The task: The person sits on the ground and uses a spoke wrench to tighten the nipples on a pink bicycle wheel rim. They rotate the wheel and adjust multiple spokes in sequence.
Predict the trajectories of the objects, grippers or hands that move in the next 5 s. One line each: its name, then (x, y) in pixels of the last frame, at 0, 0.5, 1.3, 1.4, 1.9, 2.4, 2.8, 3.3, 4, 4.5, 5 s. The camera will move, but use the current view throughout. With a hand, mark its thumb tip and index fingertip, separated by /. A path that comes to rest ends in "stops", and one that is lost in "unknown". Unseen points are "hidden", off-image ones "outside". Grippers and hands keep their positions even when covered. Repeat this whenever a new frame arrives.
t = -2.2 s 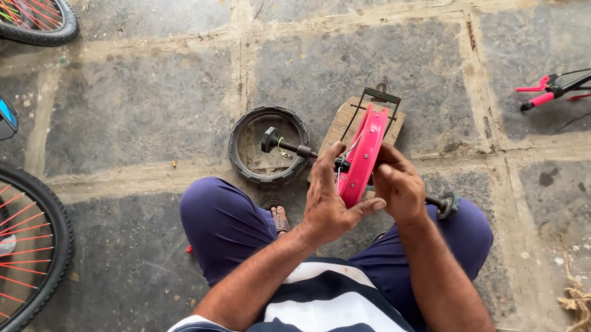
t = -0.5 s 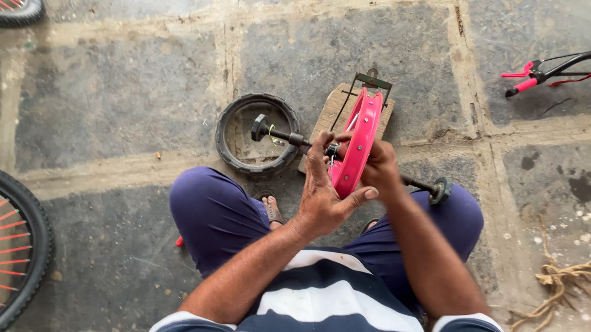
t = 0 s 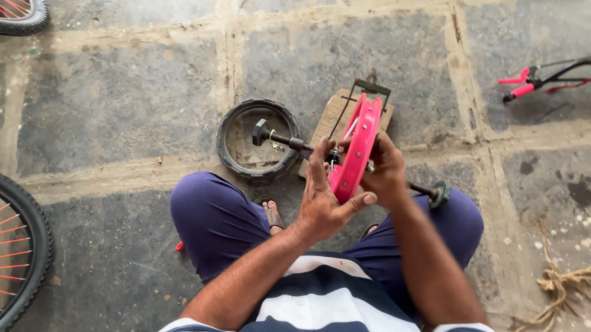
left hand: (371, 201)/(321, 140) (370, 202)/(321, 142) (371, 182)/(357, 149) (369, 185)/(355, 155) (365, 188)/(353, 160) (362, 192)/(325, 141) (361, 193)/(324, 139) (363, 189)/(323, 137) (363, 191)/(327, 140) stops
right hand: (353, 164)/(360, 147) (357, 166)/(345, 147) (372, 172)/(372, 160) (363, 166)/(358, 155) (371, 167)/(361, 159) (351, 178)/(340, 160) (360, 178)/(361, 163) (353, 170)/(359, 154) (361, 179)/(345, 160) (361, 180)/(361, 157) (353, 175)/(354, 152)

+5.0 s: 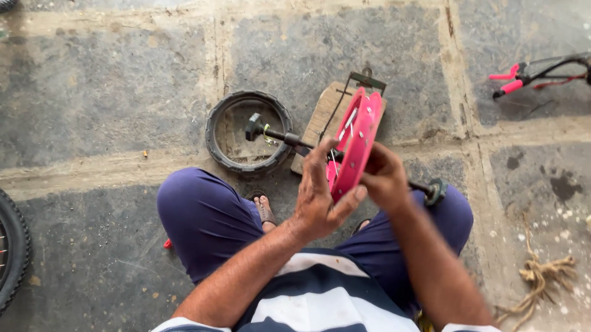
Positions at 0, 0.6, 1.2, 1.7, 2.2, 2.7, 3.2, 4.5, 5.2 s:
left hand: (360, 192)/(326, 141) (357, 196)/(326, 146) (359, 195)/(327, 143) (360, 196)/(328, 145) (363, 192)/(330, 140) (359, 197)/(327, 145) (361, 198)/(328, 145) (357, 203)/(325, 148) (361, 190)/(355, 157)
right hand: (351, 173)/(352, 149) (336, 172)/(339, 157) (369, 174)/(354, 156) (357, 180)/(346, 161) (354, 177)/(359, 163) (349, 180)/(339, 160) (342, 178)/(360, 172) (352, 185)/(348, 153) (361, 172)/(361, 158)

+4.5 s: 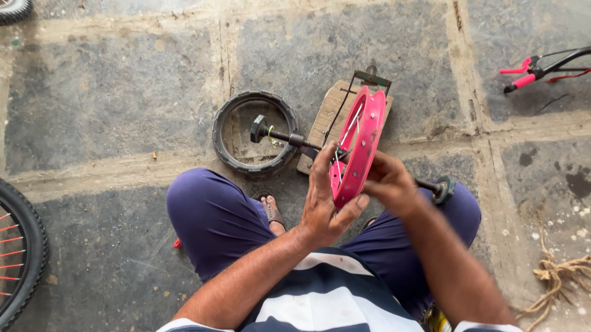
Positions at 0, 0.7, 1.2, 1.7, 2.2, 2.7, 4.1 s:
left hand: (362, 202)/(329, 148) (366, 189)/(359, 157) (363, 191)/(357, 160) (365, 188)/(358, 157) stops
right hand: (357, 184)/(352, 152) (366, 172)/(366, 157) (358, 170)/(360, 150) (363, 167)/(369, 159) (369, 164)/(364, 157) (368, 164)/(370, 148) (355, 162)/(357, 148)

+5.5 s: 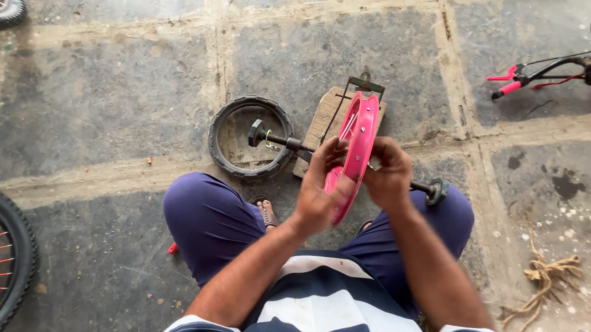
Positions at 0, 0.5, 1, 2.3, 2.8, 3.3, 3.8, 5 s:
left hand: (348, 178)/(337, 141) (345, 151)/(366, 144) (347, 153)/(367, 149) (352, 154)/(371, 148) (354, 150)/(373, 141) (356, 157)/(374, 148) (351, 158)/(369, 145) (351, 150)/(368, 148)
right hand: (350, 159)/(359, 145) (348, 161)/(362, 143) (341, 163)/(360, 148) (348, 166)/(358, 146) (352, 167)/(357, 139) (352, 177)/(354, 144) (343, 171)/(355, 142) (348, 166)/(354, 136)

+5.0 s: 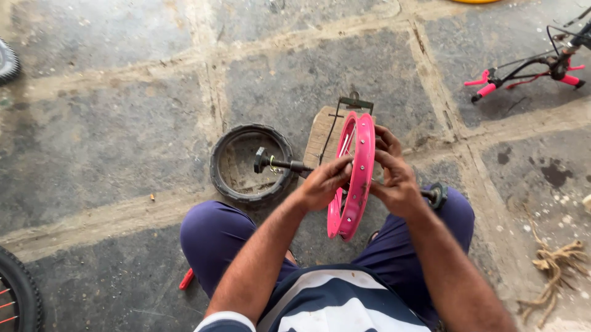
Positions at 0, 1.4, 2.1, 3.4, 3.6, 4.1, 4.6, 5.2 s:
pink spoked bicycle wheel rim: (352, 175) (359, 174) (355, 169) (359, 163) stops
left hand: (356, 165)/(370, 161) (371, 188)/(357, 149) (373, 209)/(341, 169) (376, 205)/(345, 156) (379, 206)/(349, 156) (380, 204)/(349, 154) (377, 204)/(349, 156) (378, 209)/(350, 161)
right hand: (356, 181)/(357, 152) (377, 188)/(381, 176) (348, 193)/(363, 187) (366, 187)/(369, 172) (377, 184)/(364, 157) (379, 180)/(363, 153) (354, 192)/(350, 177) (362, 180)/(367, 166)

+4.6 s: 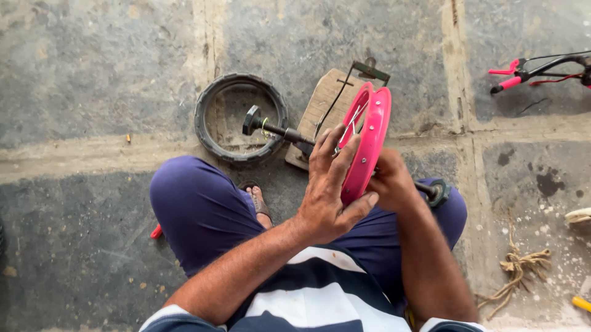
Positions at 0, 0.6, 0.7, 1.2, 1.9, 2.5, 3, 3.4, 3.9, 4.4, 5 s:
pink spoked bicycle wheel rim: (364, 146) (363, 146) (363, 146) (359, 146) (361, 149) (357, 156) (359, 146) (357, 148) (357, 145) (359, 148) (363, 150)
left hand: (373, 198)/(353, 139) (373, 203)/(353, 144) (372, 202)/(353, 144) (370, 200)/(349, 141) (368, 203)/(350, 147) (382, 173)/(366, 110) (365, 191)/(359, 161) stops
right hand: (348, 176)/(347, 158) (360, 165)/(369, 149) (358, 160)/(376, 161) (355, 181)/(351, 154) (366, 179)/(349, 159) (370, 176)/(366, 161) (366, 157)/(354, 146) (340, 175)/(345, 143) (344, 175)/(350, 144) (350, 175)/(353, 145) (366, 171)/(368, 154)

